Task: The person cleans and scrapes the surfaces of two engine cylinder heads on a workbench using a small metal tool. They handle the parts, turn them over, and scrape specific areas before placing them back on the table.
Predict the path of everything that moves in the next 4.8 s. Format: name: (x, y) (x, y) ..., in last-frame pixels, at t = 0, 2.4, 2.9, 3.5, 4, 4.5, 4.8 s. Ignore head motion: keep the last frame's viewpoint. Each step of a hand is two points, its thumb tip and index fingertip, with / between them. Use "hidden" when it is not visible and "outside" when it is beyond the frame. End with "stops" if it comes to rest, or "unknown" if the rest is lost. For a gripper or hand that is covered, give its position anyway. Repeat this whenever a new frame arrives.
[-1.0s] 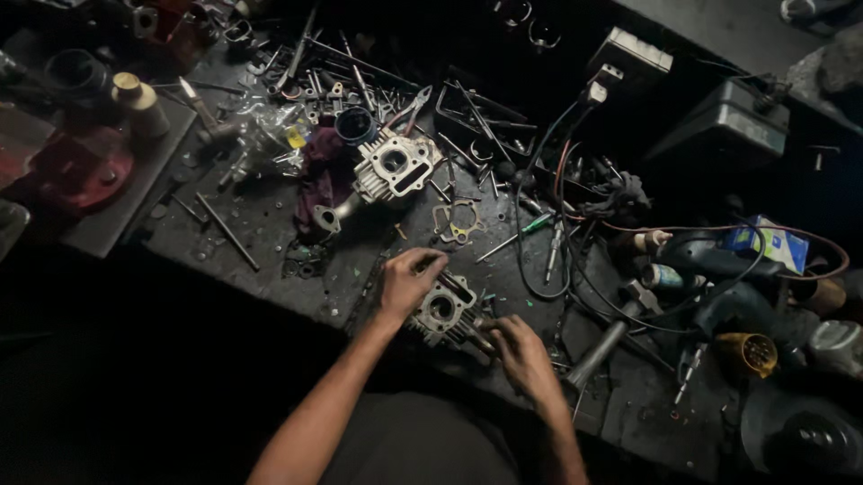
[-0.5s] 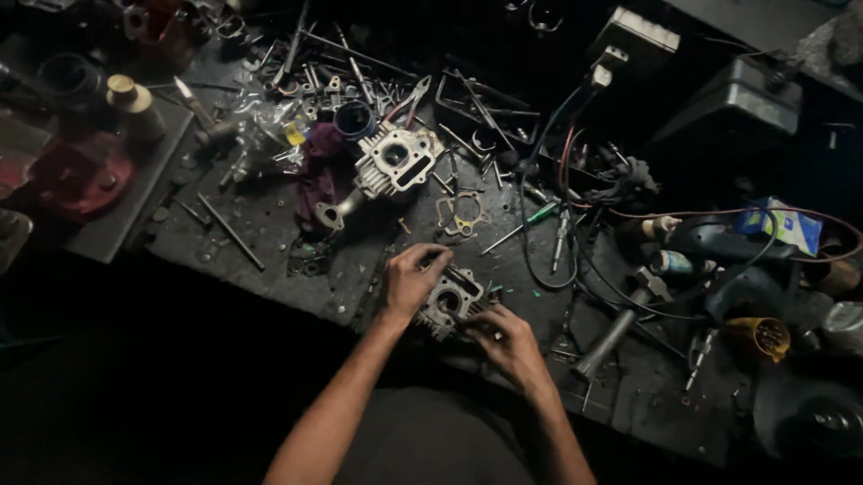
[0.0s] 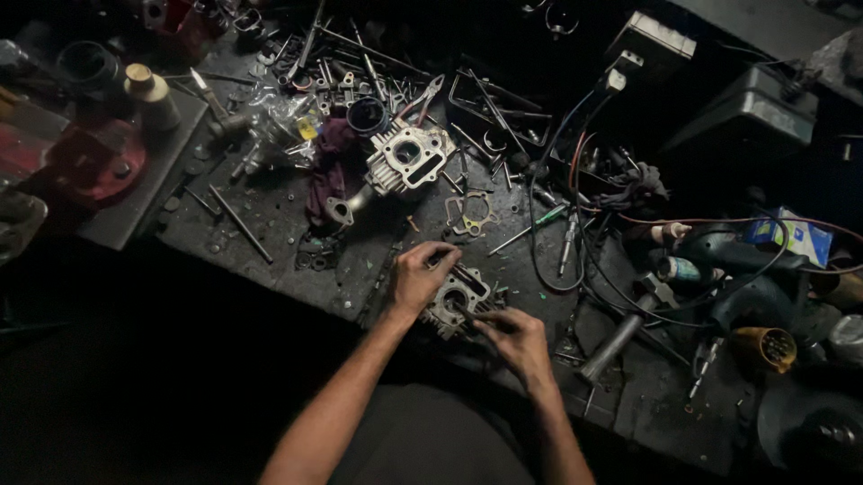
grimy cylinder head with intake pipe: (457, 302) hidden (411, 274) (393, 252) (392, 240) (452, 243) (445, 257)
small metal scraper blade: (471, 315) hidden hidden hidden hidden hidden (475, 269)
right hand: (475, 332)/(478, 320) (480, 323)/(475, 323) (441, 310)/(440, 301) (359, 365)/(353, 360) (356, 343)/(349, 337) (466, 271)/(456, 262) (476, 281)/(479, 273)

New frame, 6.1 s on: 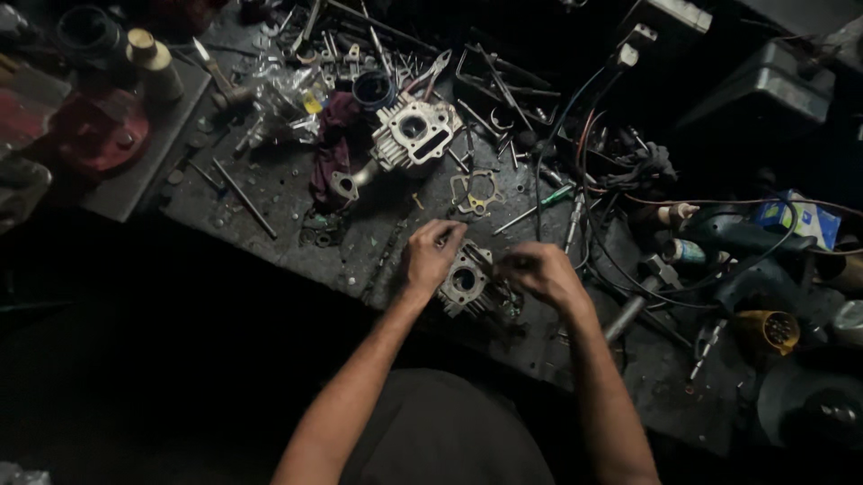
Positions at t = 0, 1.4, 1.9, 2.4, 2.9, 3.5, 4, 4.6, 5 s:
small metal scraper blade: (496, 271) (454, 296) (461, 270) (446, 290) (453, 287) (464, 298) (473, 309) (488, 303) (496, 297)
left hand: (461, 227)/(457, 223) (437, 326)/(433, 262) (435, 330)/(427, 270) stops
right hand: (499, 283)/(498, 271) (468, 297)/(467, 285) (469, 287)/(467, 276) (465, 285)/(464, 274) (461, 285)/(463, 275) (472, 298)/(472, 289) (477, 318)/(474, 307) (490, 315)/(491, 305) (505, 306)/(505, 296)

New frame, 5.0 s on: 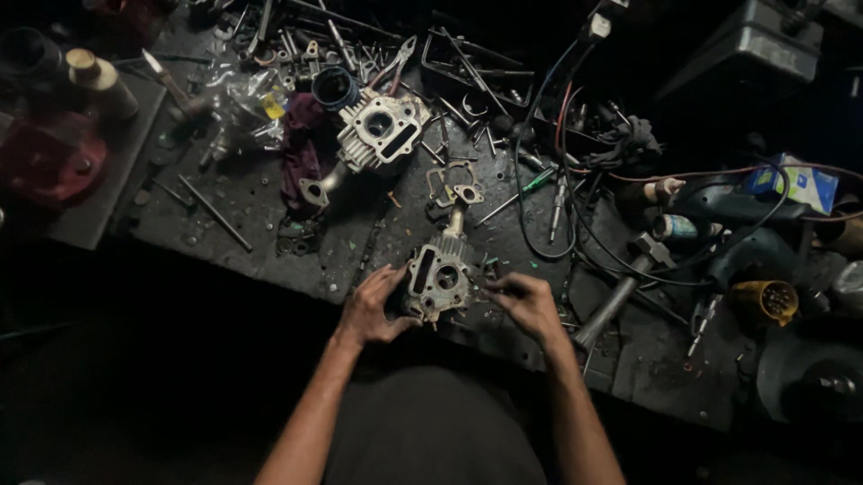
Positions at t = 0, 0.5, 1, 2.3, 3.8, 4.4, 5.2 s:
grimy cylinder head with intake pipe: (441, 278) (439, 279) (442, 287) (444, 282) (439, 276) (449, 300) (384, 268)
small metal scraper blade: (481, 287) (451, 323) (465, 330) (468, 316) (502, 290) (479, 293) (439, 301)
left hand: (418, 324)/(402, 269) (417, 326)/(402, 271) (416, 324)/(404, 275) (416, 324)/(405, 275) (381, 242)/(369, 206) (426, 335)/(400, 299) (397, 307)/(365, 267)
right hand: (491, 295)/(491, 285) (467, 321)/(470, 314) (472, 324)/(477, 319) (477, 316)/(483, 312) (505, 304)/(510, 301) (480, 305)/(490, 283) (448, 312)/(448, 303)

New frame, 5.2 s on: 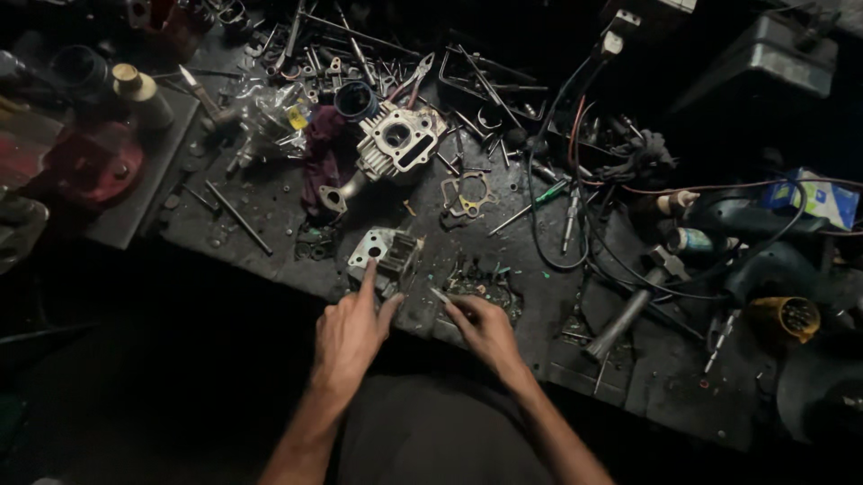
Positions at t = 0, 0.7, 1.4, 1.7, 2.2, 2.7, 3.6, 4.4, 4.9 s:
grimy cylinder head with intake pipe: (386, 260) (378, 255) (378, 253) (376, 252) (375, 251) (372, 250) (374, 252) stops
small metal scraper blade: (441, 296) (420, 273) (413, 279) (417, 269) (411, 278) (414, 267) (415, 269) (413, 278) (412, 278)
right hand: (449, 308)/(450, 299) (421, 287)/(427, 278) (425, 284)/(430, 274) (429, 283)/(429, 272) (422, 282)/(430, 273) (420, 279)/(427, 270) (417, 279)/(428, 275) (422, 289)/(428, 284) (422, 284)/(427, 280)

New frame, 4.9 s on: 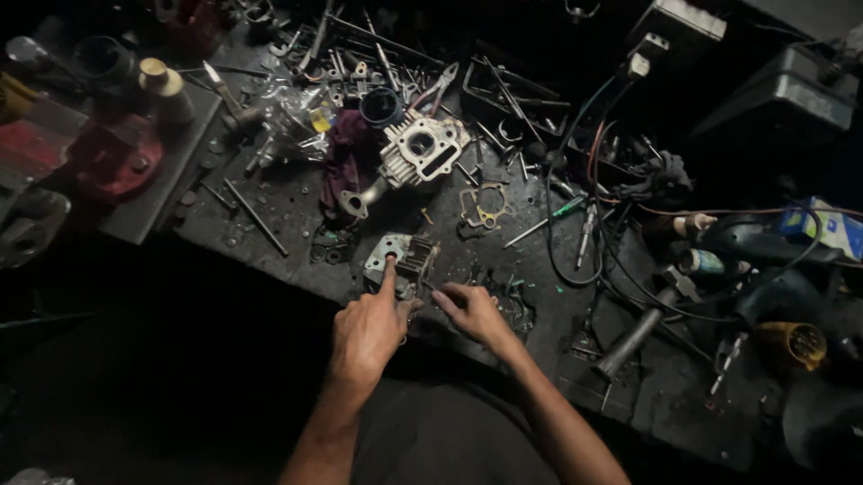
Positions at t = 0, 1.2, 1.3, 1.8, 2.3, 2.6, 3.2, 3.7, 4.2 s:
small metal scraper blade: (430, 287) (436, 294) (437, 291) (439, 288) (441, 286) (449, 297) (440, 289) (434, 296) (430, 292)
right hand: (440, 294)/(444, 290) (444, 297)/(451, 293) (444, 301)/(451, 300) (446, 295)/(456, 288) (456, 289)/(463, 282) (443, 308)/(453, 301) (445, 298)/(461, 296) (443, 297)/(455, 288) (438, 300)/(447, 292)

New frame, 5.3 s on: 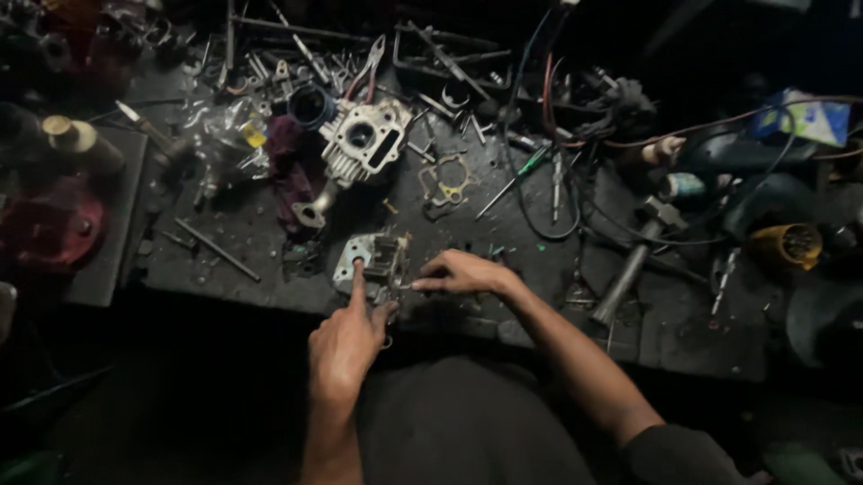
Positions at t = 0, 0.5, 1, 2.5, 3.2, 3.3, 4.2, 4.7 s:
grimy cylinder head with intake pipe: (371, 265) (366, 267) (366, 268) (378, 236) (370, 285) (364, 300) (387, 282) (386, 282)
small metal scraper blade: (406, 286) (397, 275) (402, 285) (452, 299) (492, 322) (495, 333) (423, 289) (424, 275)
left hand: (390, 305)/(353, 260) (387, 310)/(347, 262) (386, 310)/(347, 260) (348, 210)/(325, 191) (373, 193)/(375, 195) (376, 194)/(374, 208) (410, 242)/(412, 234) (409, 242)/(412, 236)
right hand: (413, 289)/(421, 280) (406, 277)/(417, 267) (412, 294)/(422, 285) (464, 308)/(468, 322) (506, 330)/(505, 326) (505, 337)/(505, 328) (434, 288)/(439, 279) (436, 286)/(446, 278)

